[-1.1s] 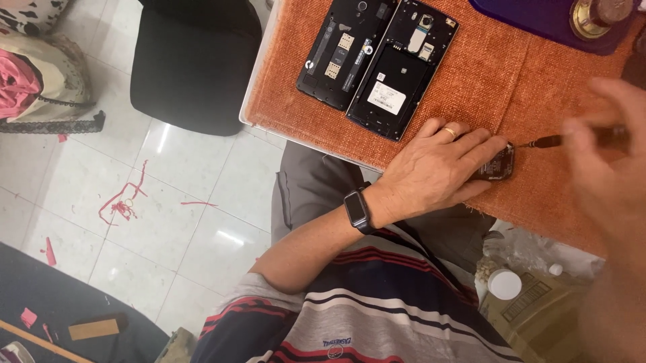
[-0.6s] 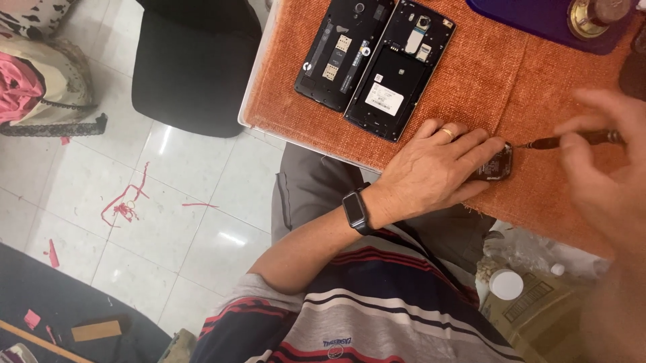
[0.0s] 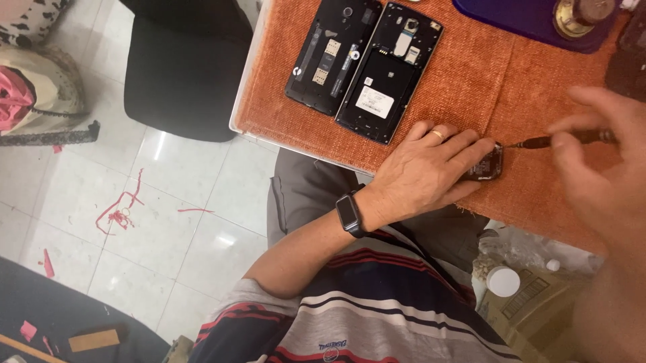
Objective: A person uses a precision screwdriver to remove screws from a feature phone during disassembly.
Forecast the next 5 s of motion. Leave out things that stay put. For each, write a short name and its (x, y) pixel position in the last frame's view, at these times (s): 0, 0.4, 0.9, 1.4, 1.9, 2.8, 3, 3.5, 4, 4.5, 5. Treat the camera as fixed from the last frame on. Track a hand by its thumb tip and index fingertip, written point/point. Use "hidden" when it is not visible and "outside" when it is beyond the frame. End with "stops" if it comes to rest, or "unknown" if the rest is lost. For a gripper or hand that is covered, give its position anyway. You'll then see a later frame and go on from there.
black precision screwdriver: (561, 139) (562, 141) (564, 139) (550, 140) (561, 142) (564, 139) (548, 143) (550, 142) (562, 139) (560, 141) (571, 140)
right hand: (566, 130)/(574, 89) (560, 134)/(567, 96) (550, 119)/(566, 98) (546, 130)/(551, 96) (565, 124)/(574, 91) (551, 121)/(562, 95) (549, 136)/(549, 99) (553, 131)/(545, 97) (553, 125)/(563, 93) (546, 135)/(573, 84) (554, 141)/(574, 85)

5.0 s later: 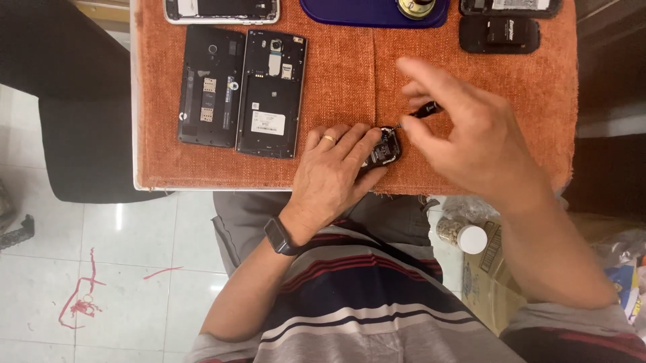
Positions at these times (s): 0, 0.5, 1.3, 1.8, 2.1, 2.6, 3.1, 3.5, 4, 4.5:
black precision screwdriver: (425, 111) (425, 114) (428, 110) (431, 112) (431, 110) (443, 112) (463, 118) (491, 112) (529, 124) (531, 124)
left hand: (385, 166)/(377, 130) (385, 166)/(378, 130) (385, 164)/(378, 131) (386, 164)/(378, 132) (386, 164)/(378, 132) (387, 165)/(377, 133) (398, 142)/(381, 111) (409, 118)/(404, 115) outside outside
right hand: (416, 114)/(405, 65) (420, 118)/(403, 71) (413, 103)/(419, 60) (426, 108)/(428, 58) (429, 107)/(427, 60) (442, 110)/(440, 60) (465, 112)/(487, 57) (496, 106)/(530, 63) (547, 115)/(570, 92) (550, 113)/(573, 92)

